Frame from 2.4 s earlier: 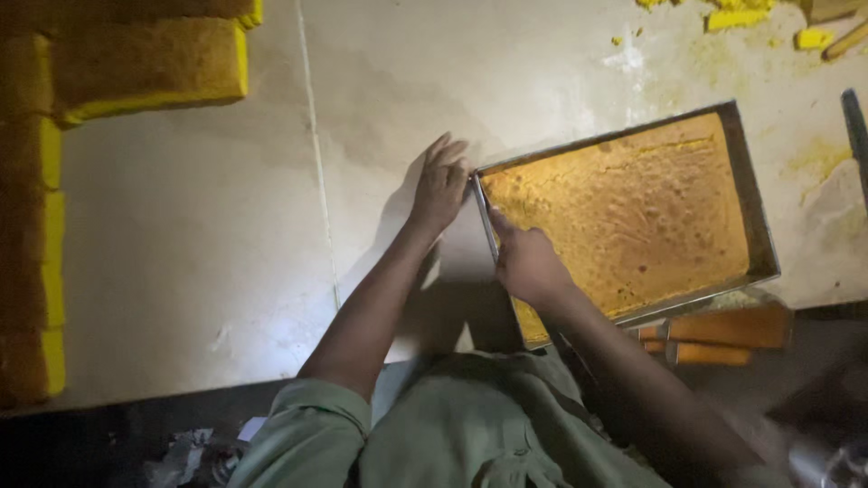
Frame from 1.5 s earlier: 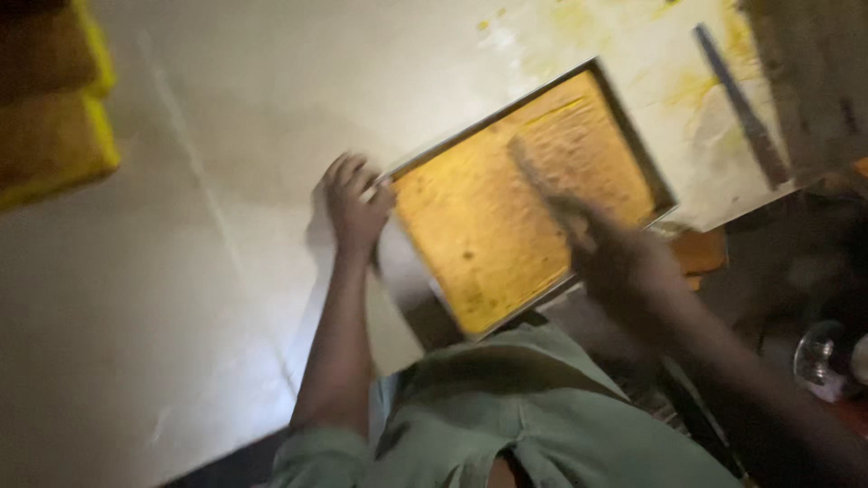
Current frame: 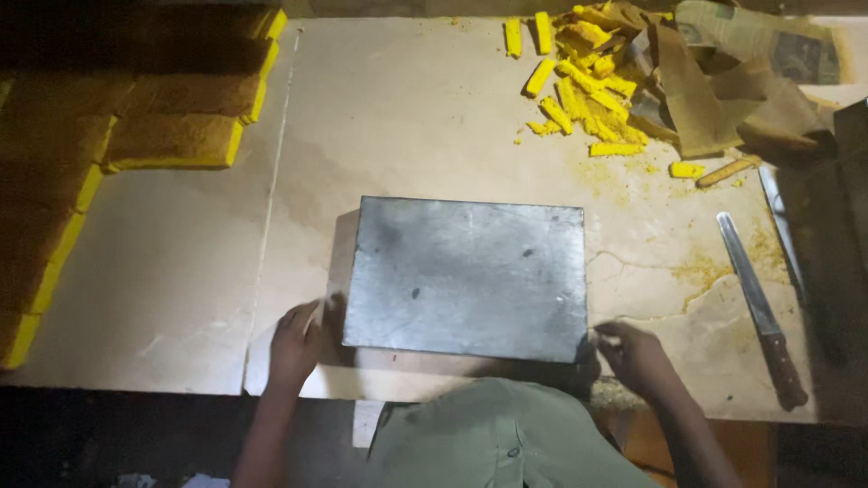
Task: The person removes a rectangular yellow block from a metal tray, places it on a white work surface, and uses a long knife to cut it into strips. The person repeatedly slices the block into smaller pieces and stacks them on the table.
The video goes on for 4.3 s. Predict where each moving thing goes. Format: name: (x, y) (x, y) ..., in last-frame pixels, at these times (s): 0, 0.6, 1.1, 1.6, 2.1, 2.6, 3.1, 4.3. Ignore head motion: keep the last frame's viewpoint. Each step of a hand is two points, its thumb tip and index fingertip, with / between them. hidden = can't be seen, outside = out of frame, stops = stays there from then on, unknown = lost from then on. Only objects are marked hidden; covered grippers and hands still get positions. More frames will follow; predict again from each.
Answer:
rectangular metal baking tray: (465, 278) (485, 283) (478, 285) (644, 264) outside hidden hidden hidden
newspaper baking liner: hidden hidden hidden (404, 253) (404, 253) (404, 253) (404, 253) (493, 284)
left hand: (319, 320)/(320, 298) (370, 275)/(374, 261) (365, 278)/(366, 271) (458, 260)/(466, 236) (759, 272)/(765, 241) (528, 345)/(519, 326) (462, 306)/(459, 287) (450, 306)/(448, 300)
right hand: (595, 338)/(599, 327) (610, 293)/(603, 287) (597, 289)/(600, 278) outside/(848, 246) outside unknown

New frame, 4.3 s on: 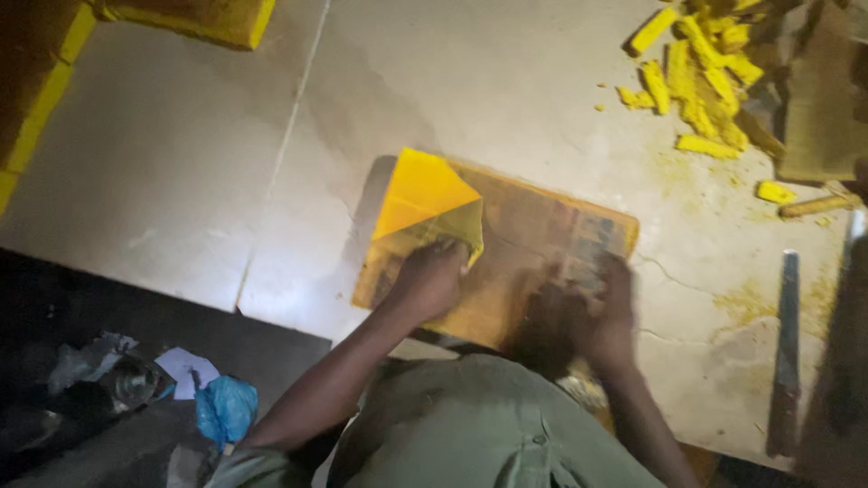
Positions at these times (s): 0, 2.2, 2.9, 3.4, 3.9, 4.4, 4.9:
yellow cake slab: (495, 258) (495, 258) (495, 258) (495, 258) (495, 258) (516, 273) (509, 266)
newspaper baking liner: (509, 258) (563, 218) (555, 232) (583, 221) outside hidden hidden
left hand: (459, 272)/(458, 265) (511, 344)/(511, 331) (449, 179)/(452, 180) (573, 149)/(584, 158) (616, 186)/(619, 156) (444, 228)/(441, 195) (355, 304)/(345, 263)
right hand: (574, 294)/(600, 260) outside (651, 324)/(696, 312) (644, 290)/(687, 268) outside/(867, 152) (669, 214)/(666, 198) (646, 357)/(629, 371)

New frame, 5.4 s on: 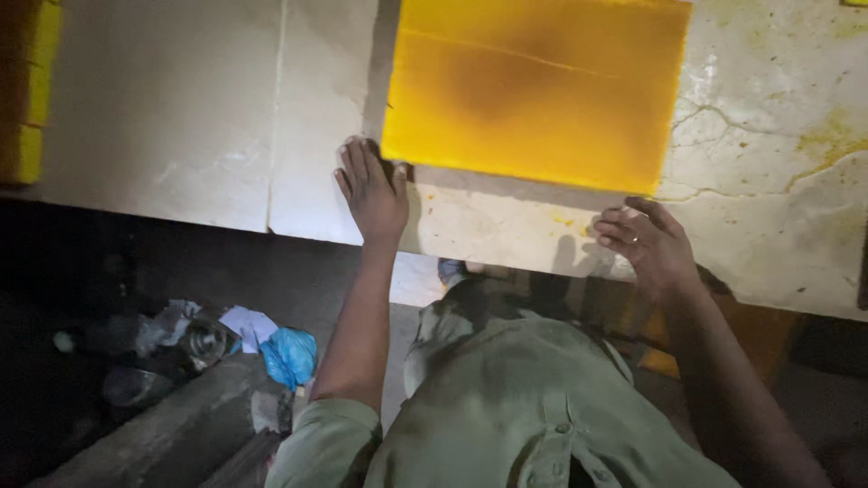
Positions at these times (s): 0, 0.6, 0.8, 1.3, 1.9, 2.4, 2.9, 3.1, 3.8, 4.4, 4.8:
yellow cake slab: (532, 84) (532, 84) (524, 79) (545, 94) (512, 17) (506, 18) (517, 23) (513, 33) (515, 130) (522, 127) (522, 127)
long wooden-handled knife: outside outside outside outside outside outside outside outside outside (752, 177) (531, 97)
left hand: (406, 173)/(365, 143) (623, 247)/(634, 205) (405, 161)/(382, 133) (435, 112)/(472, 88) (387, 44)/(334, 13) (648, 242)/(667, 204) (392, 26)/outside outside (415, 147)/(392, 99) (409, 212)/(384, 134) (414, 205)/(398, 127)
right hand: (634, 217)/(622, 211) (644, 298)/(635, 290) (663, 213)/(652, 202) (697, 123)/(668, 162) (619, 209)/(613, 211) (632, 274)/(623, 267) (656, 37)/(675, 5) outside (801, 161)/(850, 132) (687, 230)/(711, 216) (515, 152)/(532, 135)

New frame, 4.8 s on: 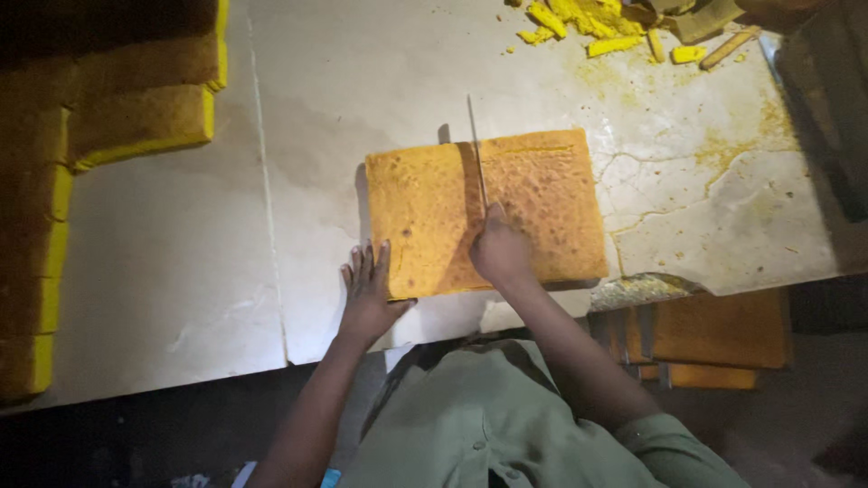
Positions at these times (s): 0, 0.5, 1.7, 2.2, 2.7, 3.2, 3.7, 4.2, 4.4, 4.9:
long wooden-handled knife: (481, 190) (484, 188) (497, 277) (481, 234) (429, 172) (428, 174) (451, 314) (524, 233) (540, 168) (538, 172)
left hand: (413, 303)/(382, 243) (436, 305)/(416, 237) (473, 289)/(469, 229) (443, 302)/(430, 241) (418, 309)/(400, 251) (420, 308)/(402, 246) (423, 294)/(401, 233) (417, 304)/(397, 246) (417, 309)/(399, 247) (506, 285)/(521, 227)
right hand: (484, 233)/(493, 217) (485, 237)/(495, 219) (499, 319)/(508, 289) (484, 294)/(494, 269) (426, 234)/(444, 207) (431, 228)/(451, 194) (455, 353)/(464, 323) (522, 287)/(533, 262) (538, 231)/(556, 202) (530, 218)/(547, 199)

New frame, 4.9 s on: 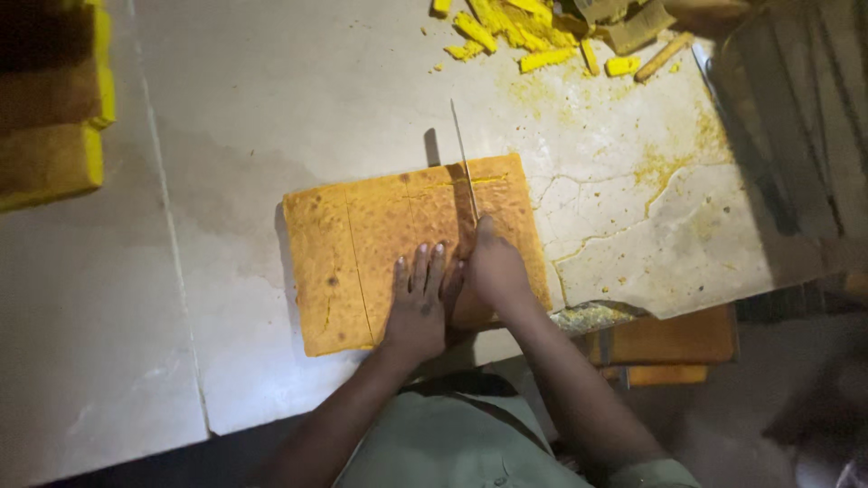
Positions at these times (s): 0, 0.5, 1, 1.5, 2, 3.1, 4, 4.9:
yellow cake slab: (415, 252) (415, 252) (415, 252) (468, 228) hidden hidden hidden hidden
long wooden-handled knife: (472, 197) (477, 220) (503, 327) (600, 368) (630, 242) (501, 341) (474, 324) (491, 318)
yellow cake strip: hidden hidden hidden hidden (547, 218) (393, 320) (391, 329) (363, 266)
left hand: (446, 319)/(456, 260) (471, 317)/(459, 251) (461, 322)/(455, 252) (400, 278)/(378, 227) (537, 180)/(533, 131) (465, 343)/(452, 271) (465, 317)/(450, 273) (391, 213)/(373, 179)
right hand: (468, 245)/(485, 223) (477, 262)/(486, 231) (512, 366)/(517, 337) (545, 410)/(562, 407) (580, 304)/(594, 298) (515, 396)/(523, 391) (485, 400)/(494, 374) (498, 379)/(508, 353)

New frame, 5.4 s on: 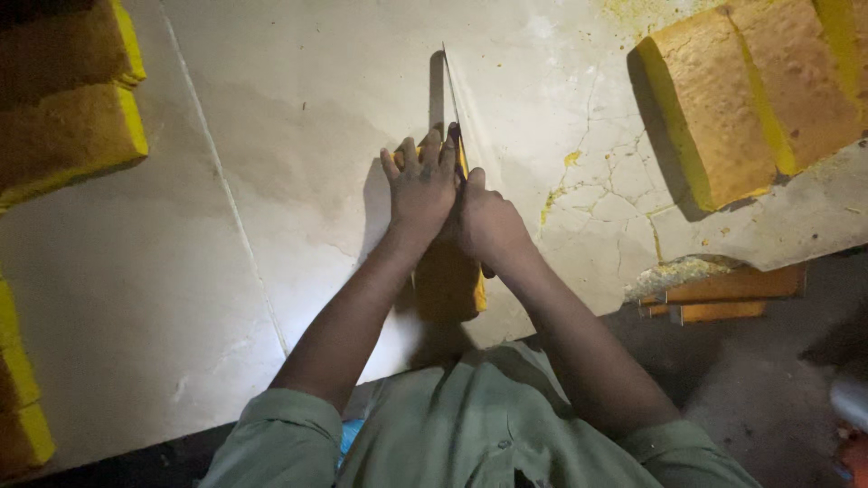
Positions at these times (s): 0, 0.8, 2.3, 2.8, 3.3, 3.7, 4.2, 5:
long wooden-handled knife: (464, 149) (476, 199) (469, 300) (554, 189) (604, 252) (569, 291) (600, 336) (587, 325)
yellow cake strip: (441, 230) (433, 232) outside (318, 4) (499, 287) (488, 300) (486, 294) (485, 293)
thin yellow cake trimming: hidden hidden (505, 206) (625, 19) (625, 19) hidden hidden hidden
left hand: (457, 173)/(451, 129) (454, 251)/(452, 210) (340, 52)/outside (364, 22)/outside (525, 317)/(529, 250) (554, 286)/(543, 237) (562, 276)/(545, 234) (555, 274)/(537, 236)
right hand: (457, 213)/(477, 200) (476, 259)/(485, 241) (510, 306)/(503, 286) (581, 235)/(590, 222) (612, 305)/(623, 281) (588, 353)/(595, 325) (614, 380)/(614, 358) (599, 385)/(608, 363)

